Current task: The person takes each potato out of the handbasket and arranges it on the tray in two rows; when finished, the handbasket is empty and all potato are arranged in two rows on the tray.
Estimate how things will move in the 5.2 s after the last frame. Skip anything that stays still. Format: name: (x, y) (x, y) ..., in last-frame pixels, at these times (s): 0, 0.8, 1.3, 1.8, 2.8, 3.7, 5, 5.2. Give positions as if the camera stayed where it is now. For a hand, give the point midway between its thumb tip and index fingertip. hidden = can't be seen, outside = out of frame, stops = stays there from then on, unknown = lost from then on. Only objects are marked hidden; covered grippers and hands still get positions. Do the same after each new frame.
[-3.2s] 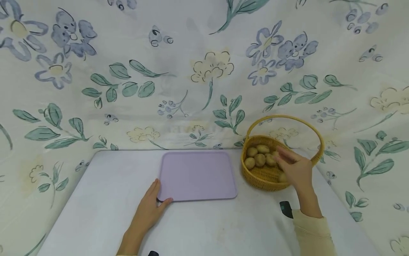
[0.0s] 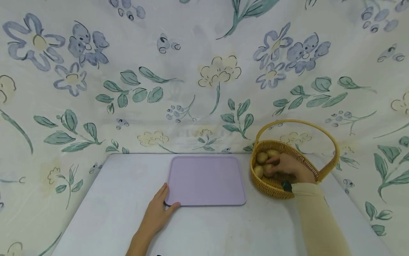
round brown potato: (268, 170) (268, 170) (270, 163) (268, 160) (255, 165) (241, 167) (193, 160) (188, 159)
right hand: (263, 168) (263, 168) (265, 160) (264, 157) (252, 165) (238, 166) (190, 158) (186, 157)

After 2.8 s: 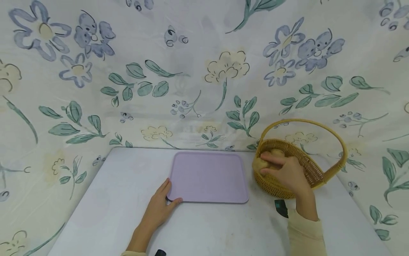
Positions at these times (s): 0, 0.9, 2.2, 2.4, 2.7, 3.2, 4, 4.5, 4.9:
round brown potato: (260, 165) (246, 166) (198, 157) (193, 156) (188, 155) (185, 157) (183, 158) stops
right hand: (257, 164) (242, 164) (194, 155) (190, 154) (184, 153) (181, 155) (178, 155) stops

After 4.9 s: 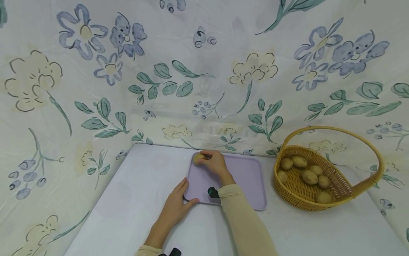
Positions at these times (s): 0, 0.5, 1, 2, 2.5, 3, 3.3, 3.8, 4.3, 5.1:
right hand: (195, 157) (195, 155) (202, 146) (228, 138) (259, 140) (281, 152) (282, 157) (282, 161) (281, 164) (279, 170)

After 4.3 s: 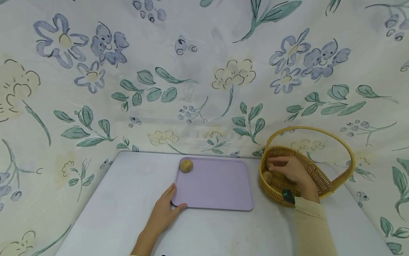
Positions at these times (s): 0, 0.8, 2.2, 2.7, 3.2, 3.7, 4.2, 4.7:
right hand: (265, 164) (263, 170) (263, 178) (264, 179) (264, 179) (265, 179) (265, 176) (266, 174)

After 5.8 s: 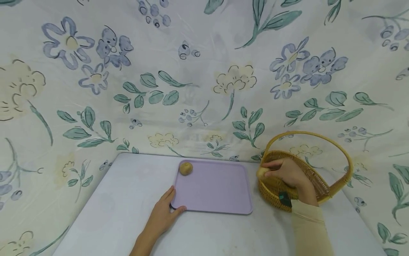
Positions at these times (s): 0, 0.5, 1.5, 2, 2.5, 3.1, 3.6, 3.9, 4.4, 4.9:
oval yellowish potato: (263, 173) (255, 173) (237, 175) (228, 174) (219, 172) (213, 169) (209, 168) (207, 167) (203, 167) (202, 168)
right hand: (259, 170) (251, 170) (233, 172) (224, 171) (216, 169) (209, 167) (206, 166) (204, 165) (200, 164) (198, 165)

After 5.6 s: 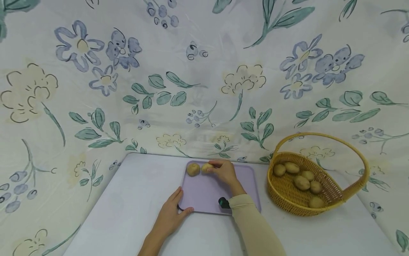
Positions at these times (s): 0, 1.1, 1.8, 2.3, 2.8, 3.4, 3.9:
right hand: (204, 166) (204, 166) (206, 162) (210, 159) (218, 156) (238, 159) (251, 159)

